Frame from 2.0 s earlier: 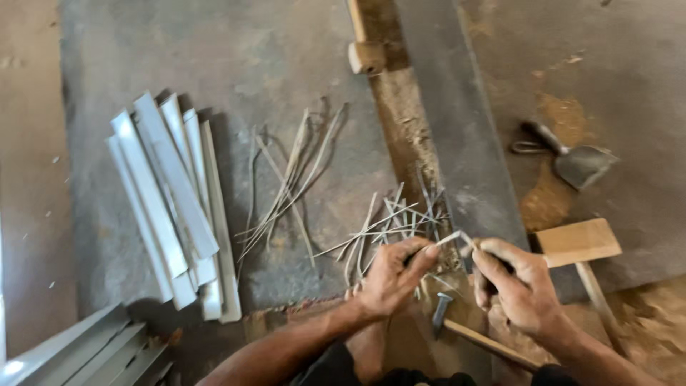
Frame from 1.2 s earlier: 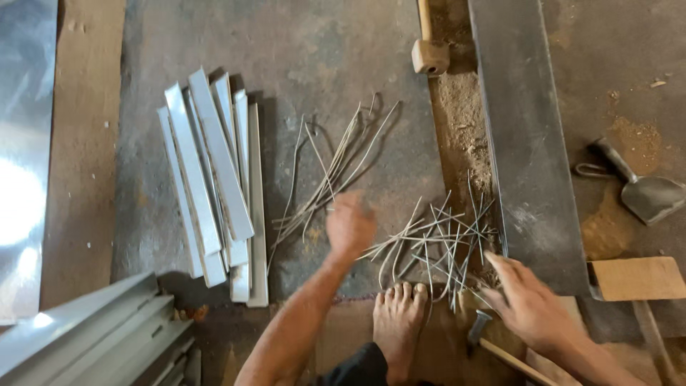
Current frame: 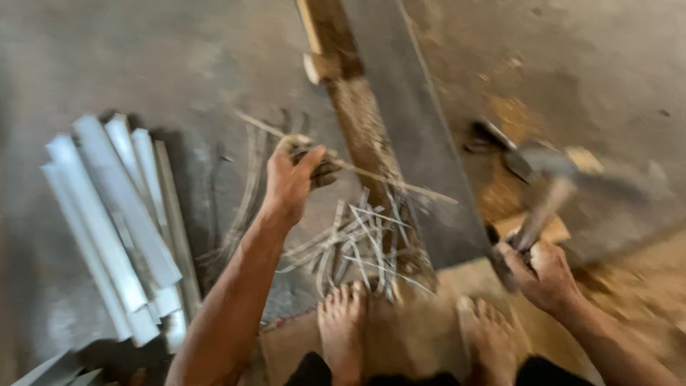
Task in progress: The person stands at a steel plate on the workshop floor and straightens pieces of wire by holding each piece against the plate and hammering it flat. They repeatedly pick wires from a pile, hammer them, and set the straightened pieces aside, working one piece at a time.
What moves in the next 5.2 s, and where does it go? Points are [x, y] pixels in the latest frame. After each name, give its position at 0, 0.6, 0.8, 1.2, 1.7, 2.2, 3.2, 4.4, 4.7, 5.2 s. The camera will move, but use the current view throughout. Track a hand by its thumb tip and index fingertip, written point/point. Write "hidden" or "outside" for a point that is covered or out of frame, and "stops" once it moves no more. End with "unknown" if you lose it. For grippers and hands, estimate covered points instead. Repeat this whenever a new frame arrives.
steel hammer with wooden handle: [555, 195] [465, 212] [453, 217] [465, 224] [442, 327] [442, 327] [442, 327] [460, 308] [561, 260] [514, 233]
thin metal wire: [348, 167] [404, 185] [412, 188] [415, 192] [427, 203] [424, 275] hidden hidden hidden hidden
thin metal wire: hidden hidden hidden hidden hidden hidden hidden [316, 127] [400, 198] [415, 197]
left hand: [315, 150]/[313, 149] [397, 178]/[393, 176] [398, 178]/[394, 175] [399, 178]/[395, 176] [409, 195]/[407, 190] [411, 282]/[409, 265] [257, 204]/[250, 198] [273, 114]/[269, 115] [375, 175]/[374, 175] [371, 167]/[370, 174]
right hand: [504, 246]/[505, 245] [499, 266]/[509, 264] [487, 265]/[497, 259] [494, 272]/[501, 270] [489, 333]/[497, 317] [483, 291]/[478, 282] [447, 254]/[445, 234] [504, 343]/[519, 327] [482, 258]/[485, 249] [542, 286]/[547, 283]

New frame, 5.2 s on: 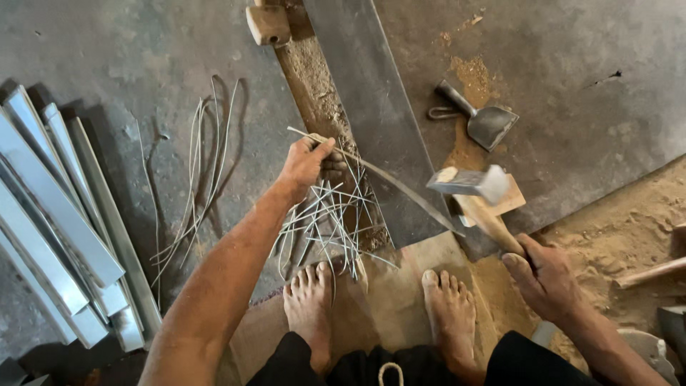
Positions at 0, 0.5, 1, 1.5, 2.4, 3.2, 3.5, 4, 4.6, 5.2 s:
steel hammer with wooden handle: [475, 207] [421, 194] [419, 194] [446, 148] [407, 161] [453, 173] [455, 178] [485, 175] [414, 193] [430, 183]
thin metal wire: [378, 170] [373, 164] [371, 162] [400, 184] hidden hidden hidden hidden hidden hidden
thin metal wire: hidden hidden hidden hidden hidden [141, 158] [192, 120] [362, 165] [363, 165] [376, 174]
left hand: [331, 141]/[331, 149] [341, 136]/[338, 143] [346, 136]/[340, 143] [391, 173]/[385, 171] [233, 184]/[223, 180] [141, 153]/[129, 130] [210, 129]/[212, 123] [341, 137]/[342, 137] [360, 155]/[354, 156] [365, 159]/[362, 159]
right hand: [501, 255]/[505, 252] [452, 241]/[462, 238] [463, 240]/[467, 233] [440, 221]/[452, 221] [407, 243]/[416, 227] [451, 253]/[465, 257] [450, 256]/[465, 257] [502, 242]/[504, 254] [445, 239]/[456, 241] [458, 245]/[469, 241]

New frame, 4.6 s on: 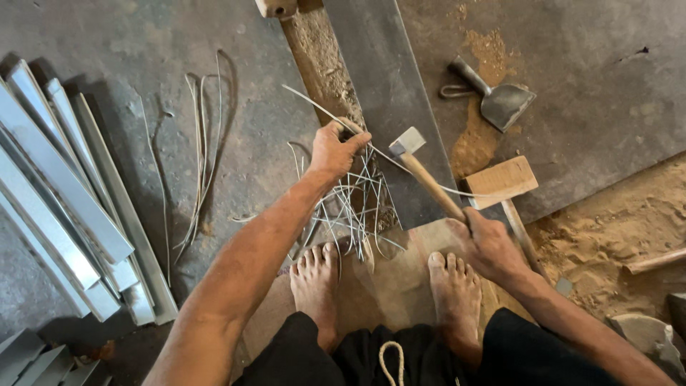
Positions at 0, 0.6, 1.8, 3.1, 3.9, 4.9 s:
steel hammer with wooden handle: [423, 176] [441, 165] [368, 159] [417, 131] hidden [454, 175]
thin metal wire: [371, 146] [384, 155] [301, 188] hidden hidden hidden
thin metal wire: hidden hidden hidden hidden [161, 177] [371, 142]
left hand: [368, 135]/[362, 137] [374, 140]/[370, 140] [306, 189]/[312, 190] [261, 171]/[256, 157] [154, 168]/[147, 163] [360, 127]/[356, 129]
right hand: [453, 223]/[464, 225] [466, 229]/[477, 225] [387, 245]/[407, 241] [417, 216]/[430, 200] [477, 204]/[486, 199] [491, 237]/[495, 233]

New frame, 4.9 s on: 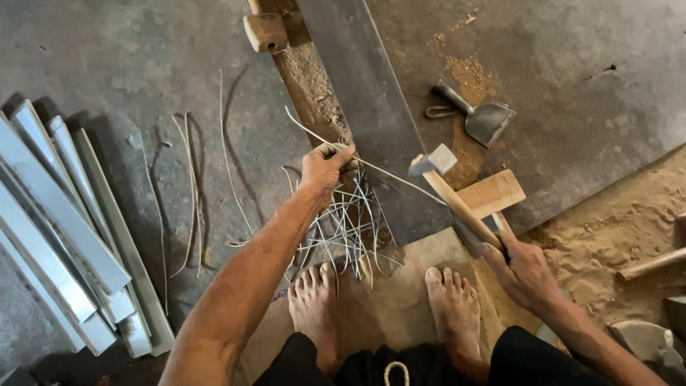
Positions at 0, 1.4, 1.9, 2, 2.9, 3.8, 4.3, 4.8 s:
steel hammer with wooden handle: [445, 190] [460, 166] [431, 172] [437, 154] [428, 133] [449, 116] [446, 161] [443, 199]
thin metal wire: [363, 162] [366, 163] [366, 163] [374, 173] [368, 229] hidden hidden hidden
left hand: [351, 148]/[348, 150] [356, 154]/[354, 153] [356, 154]/[354, 153] [365, 166]/[364, 166] [348, 228]/[346, 230] [270, 215]/[264, 199] [161, 220]/[145, 207] [152, 150]/[164, 152]
right hand: [485, 249]/[490, 244] [486, 245]/[485, 238] [463, 237]/[468, 230] [457, 230]/[474, 227] [432, 246]/[445, 250] [417, 206]/[413, 192] [382, 235]/[381, 226] [472, 256]/[484, 243]

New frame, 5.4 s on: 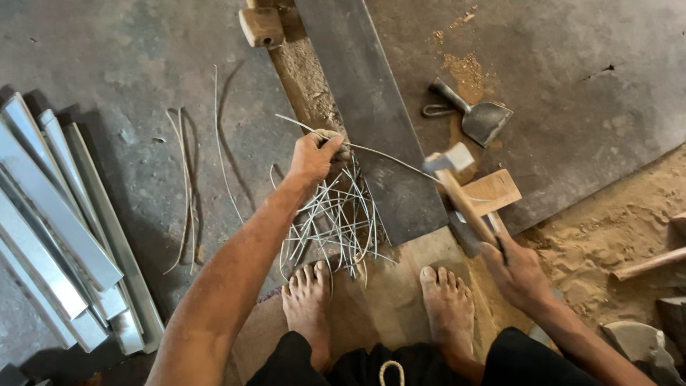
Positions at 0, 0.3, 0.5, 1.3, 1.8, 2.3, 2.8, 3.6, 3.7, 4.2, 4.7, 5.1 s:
steel hammer with wooden handle: [456, 194] [420, 180] [445, 160] [448, 142] [415, 179] [369, 185] [419, 134] [465, 164] [473, 170] [442, 199] [446, 173] [425, 200]
thin metal wire: [364, 149] [368, 154] [372, 156] [367, 188] [404, 223] [370, 262] hidden hidden hidden hidden hidden hidden
thin metal wire: [222, 161] [222, 161] [222, 161] [222, 161] [222, 161] [222, 161] [222, 161] [223, 104] [289, 124] [359, 166] [363, 163] [371, 171]
left hand: [340, 137]/[342, 141] [340, 142]/[340, 146] [343, 141]/[341, 145] [362, 188]/[364, 197] [353, 210]/[346, 212] [326, 277]/[326, 276] [245, 192]/[240, 184] [234, 103]/[238, 108] [281, 113]/[275, 106] [350, 156]/[344, 155] [356, 154]/[354, 154] [354, 156]/[351, 155]
right hand: [486, 245]/[489, 242] [446, 228]/[454, 223] [469, 220]/[480, 218] [437, 218]/[448, 216] [433, 233]/[451, 228] [410, 279]/[428, 263] [399, 215]/[406, 208] [464, 241]/[482, 241] [471, 240]/[482, 243] [476, 246]/[484, 249] [471, 231]/[474, 231] [458, 247]/[463, 238]

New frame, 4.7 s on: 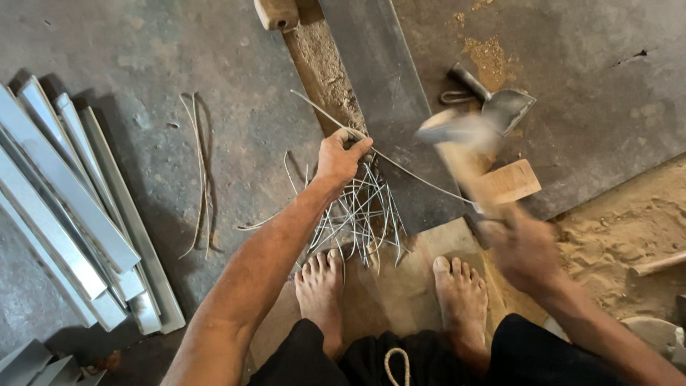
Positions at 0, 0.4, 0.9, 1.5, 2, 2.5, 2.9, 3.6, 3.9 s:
steel hammer with wooden handle: [463, 163] [440, 190] [459, 133] [484, 97] [396, 158] [466, 169] [527, 172] [451, 189] [439, 207]
thin metal wire: [377, 151] [385, 160] [400, 178] [402, 199] hidden hidden hidden hidden hidden
thin metal wire: hidden hidden hidden hidden [208, 181] [168, 183] [383, 181] [390, 171] [401, 175]
left hand: [370, 142]/[368, 142] [369, 144]/[365, 143] [396, 214]/[384, 204] [379, 222]/[372, 233] [274, 190]/[271, 183] [178, 199]/[170, 196] [347, 174]/[339, 175] [358, 158]/[350, 156] [361, 156]/[354, 153]
right hand: [487, 223]/[490, 223] [472, 239]/[478, 229] [459, 216]/[475, 216] [436, 213]/[460, 201] [416, 229]/[429, 212] [473, 231]/[485, 232] [535, 231]/[533, 230] [484, 239]/[489, 242] [471, 251]/[486, 248]

